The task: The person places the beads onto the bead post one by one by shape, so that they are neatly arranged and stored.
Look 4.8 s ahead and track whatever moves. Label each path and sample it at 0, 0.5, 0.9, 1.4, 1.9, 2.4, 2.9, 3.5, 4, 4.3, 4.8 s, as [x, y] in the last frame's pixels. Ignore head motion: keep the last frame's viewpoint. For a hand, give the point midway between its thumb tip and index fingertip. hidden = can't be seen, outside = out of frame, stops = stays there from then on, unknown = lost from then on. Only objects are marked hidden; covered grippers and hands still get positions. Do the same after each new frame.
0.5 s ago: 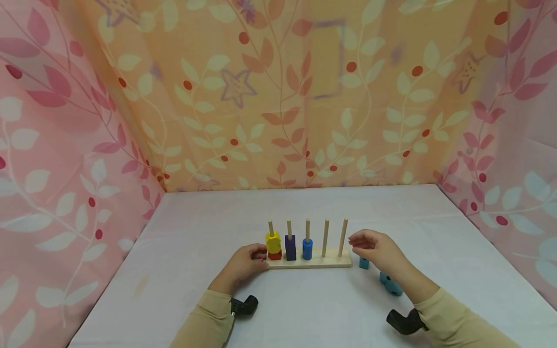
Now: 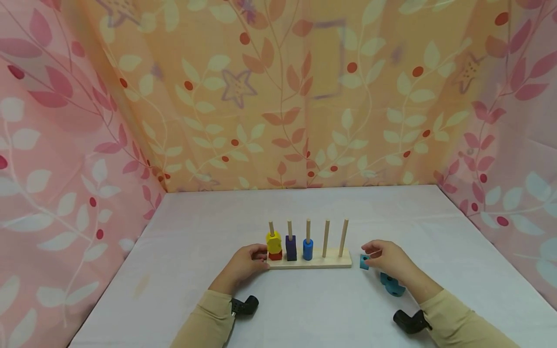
teal half-round bead: [364, 261] [362, 268] [358, 266] [361, 237] [350, 207] [329, 210] [326, 215] [326, 228] [325, 241] [324, 248] [323, 253]
right hand: [363, 258] [363, 268] [362, 269] [363, 240] [354, 209] [333, 213] [329, 218] [330, 229] [328, 242] [328, 249] [328, 256]

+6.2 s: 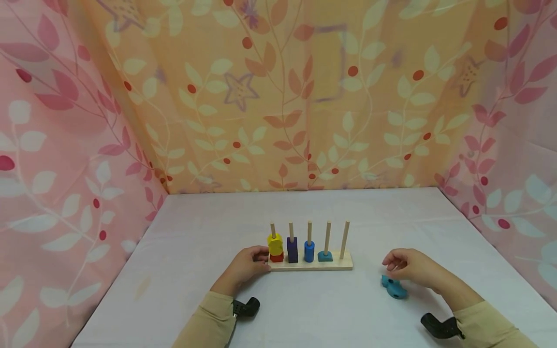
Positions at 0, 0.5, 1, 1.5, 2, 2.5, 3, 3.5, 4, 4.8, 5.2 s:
teal half-round bead: [389, 281] [392, 282] [390, 281] [386, 273] [386, 259] [367, 223] [344, 210] [331, 216] [329, 223] [326, 241] [326, 250]
right hand: [385, 273] [395, 286] [392, 288] [391, 278] [390, 262] [372, 225] [348, 213] [335, 218] [332, 223] [331, 241] [329, 251]

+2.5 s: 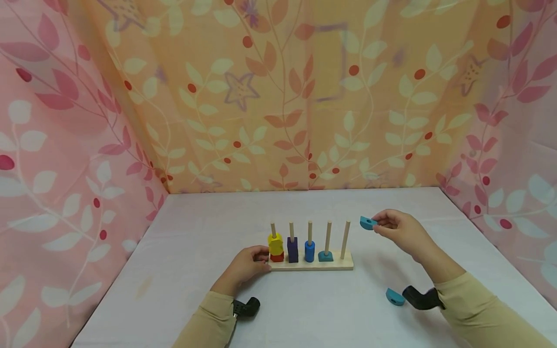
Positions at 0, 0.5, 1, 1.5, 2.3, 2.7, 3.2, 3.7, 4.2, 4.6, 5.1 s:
teal half-round bead: [368, 223] [345, 210] [332, 216] [329, 223] [327, 241] [326, 250] stops
right hand: [372, 225] [349, 213] [335, 218] [333, 223] [331, 241] [330, 251] [337, 250] [374, 257] [393, 292] [392, 303] [393, 293]

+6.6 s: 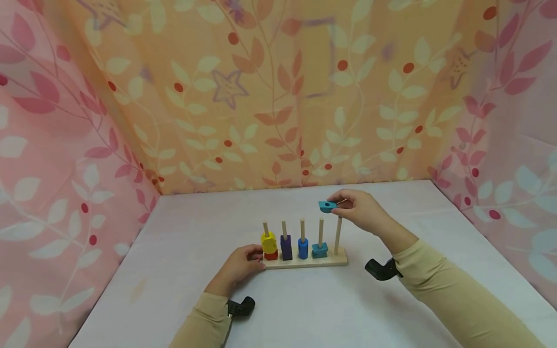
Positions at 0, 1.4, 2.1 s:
teal half-round bead: [327, 206] [322, 217] [320, 232]
right hand: [329, 208] [324, 220] [324, 233]

